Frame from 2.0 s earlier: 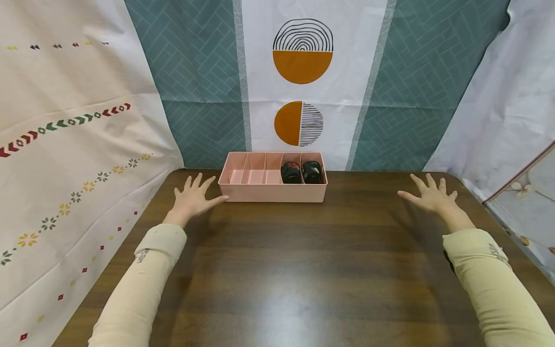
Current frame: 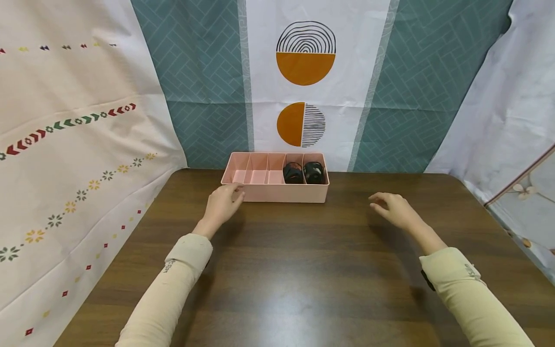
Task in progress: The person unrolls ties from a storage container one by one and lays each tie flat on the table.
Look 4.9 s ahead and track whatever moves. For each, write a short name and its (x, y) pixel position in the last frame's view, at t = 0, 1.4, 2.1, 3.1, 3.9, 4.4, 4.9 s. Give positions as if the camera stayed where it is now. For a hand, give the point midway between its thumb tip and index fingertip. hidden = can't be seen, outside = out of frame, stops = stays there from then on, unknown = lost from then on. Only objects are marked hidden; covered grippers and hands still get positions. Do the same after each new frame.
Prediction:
left hand: (241, 190) (272, 184) (277, 191) (278, 196) unknown
right hand: (369, 203) (312, 213) (311, 209) (293, 179) (286, 171) stops

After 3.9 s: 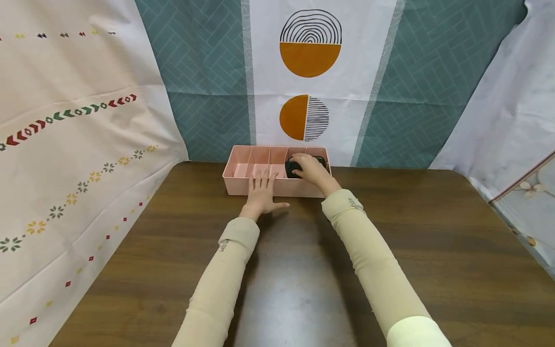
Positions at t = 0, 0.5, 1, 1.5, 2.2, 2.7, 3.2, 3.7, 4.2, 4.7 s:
right hand: (289, 166) (287, 168) (289, 168) (289, 170) (289, 168) (292, 168) (293, 168) (294, 165) (299, 162) (301, 159)

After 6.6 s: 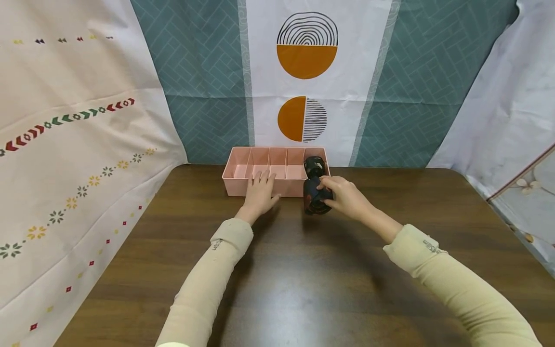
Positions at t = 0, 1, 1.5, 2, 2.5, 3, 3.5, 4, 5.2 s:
dark tie with orange flowers: (316, 196) (316, 212) (315, 218) (317, 219) (317, 219) (316, 221) (314, 222) (312, 223) (314, 227)
left hand: (275, 184) (284, 198) (290, 209) (307, 213) (313, 217) (311, 217) (301, 221) (295, 228) (302, 231)
right hand: (318, 196) (319, 211) (318, 216) (318, 218) (319, 217) (319, 217) (320, 218) (317, 218) (321, 222)

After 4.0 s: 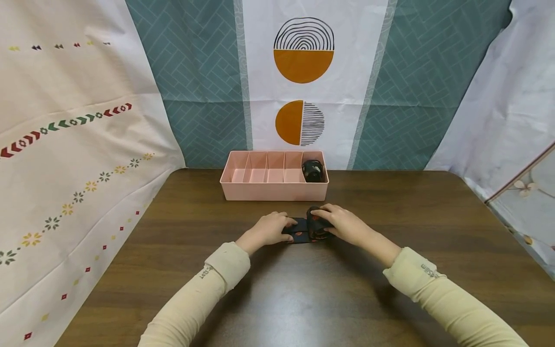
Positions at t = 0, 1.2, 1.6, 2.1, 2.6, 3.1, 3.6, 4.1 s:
left hand: (294, 232) (301, 234) (296, 236) (291, 238) (287, 238) (281, 235) stops

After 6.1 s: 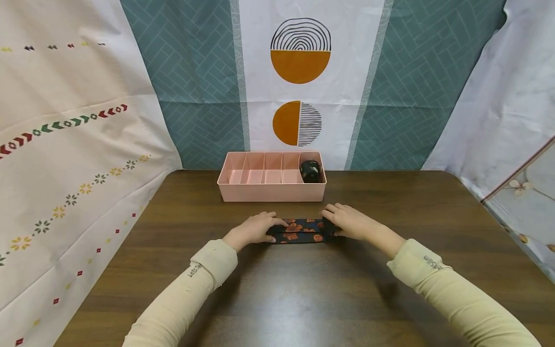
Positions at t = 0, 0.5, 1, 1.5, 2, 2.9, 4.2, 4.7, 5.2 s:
right hand: (325, 226) (328, 226) (332, 226) (336, 228) (341, 227) (344, 226) (347, 228) stops

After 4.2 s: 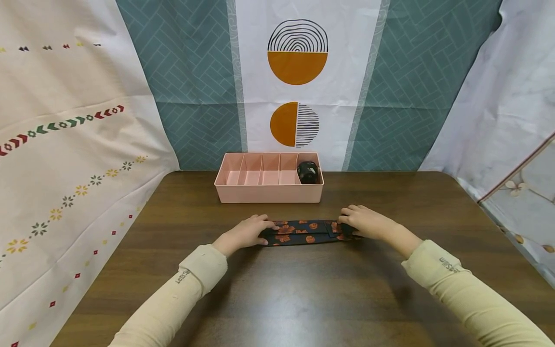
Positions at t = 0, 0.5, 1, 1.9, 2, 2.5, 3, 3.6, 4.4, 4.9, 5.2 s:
left hand: (271, 237) (268, 238) (266, 238) (263, 239) (263, 239) (261, 240) (259, 239) (257, 240) stops
right hand: (344, 229) (344, 228) (346, 228) (348, 227) (348, 227) (351, 229) (352, 228) (356, 231) (360, 231) stops

